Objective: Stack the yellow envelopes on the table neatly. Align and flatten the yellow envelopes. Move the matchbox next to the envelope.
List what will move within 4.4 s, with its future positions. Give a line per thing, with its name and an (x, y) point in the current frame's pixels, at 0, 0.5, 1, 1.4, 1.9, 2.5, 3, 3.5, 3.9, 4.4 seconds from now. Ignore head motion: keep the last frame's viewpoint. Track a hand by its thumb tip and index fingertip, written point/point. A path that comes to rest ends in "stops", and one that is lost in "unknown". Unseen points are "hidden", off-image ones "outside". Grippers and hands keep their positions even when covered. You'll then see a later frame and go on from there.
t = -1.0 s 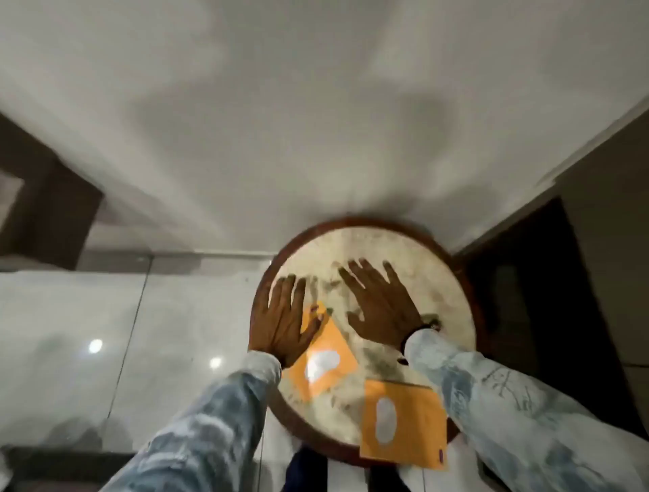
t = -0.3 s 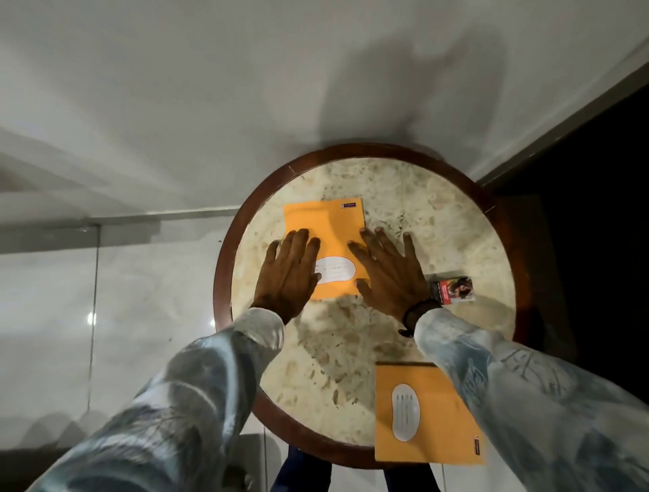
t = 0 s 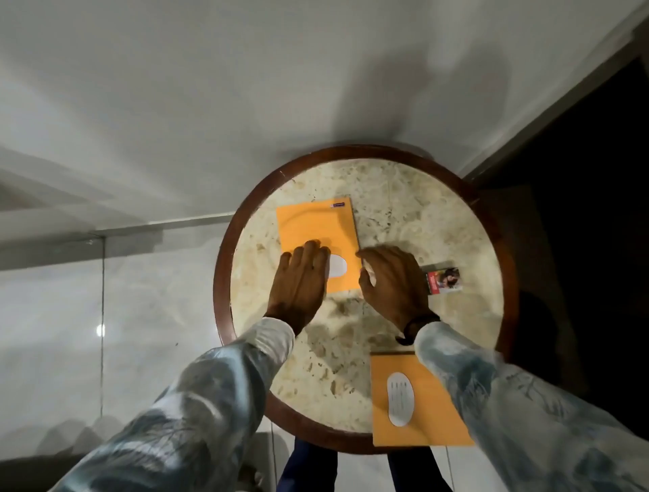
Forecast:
yellow envelope with white oval label: (318, 246) (318, 246) (318, 246) (318, 246) (328, 229) hidden hidden hidden hidden hidden
yellow envelope with white oval label and pen marks: (419, 399) (430, 399) (397, 324) (322, 255) (327, 242) (324, 239) (323, 246) stops
small red and black matchbox: (441, 281) (441, 281) (441, 281) (441, 281) (441, 281) (441, 281) (441, 281) (441, 281) (440, 283) (419, 264)
left hand: (320, 271)/(320, 248) (423, 388)/(417, 353) (379, 326)/(350, 303) (311, 258)/(284, 246) (312, 251)/(294, 241) (313, 247)/(283, 232) (317, 249)/(287, 241) (316, 250)/(287, 244) (352, 262)/(332, 232) (351, 271)/(333, 237)
right hand: (365, 274)/(362, 256) (434, 435)/(446, 452) (423, 340)/(434, 330) (341, 252)/(353, 247) (349, 227)/(350, 210) (341, 235)/(361, 218) (341, 237)/(356, 227) (337, 237)/(351, 235) (436, 286)/(449, 263) (417, 277)/(433, 273)

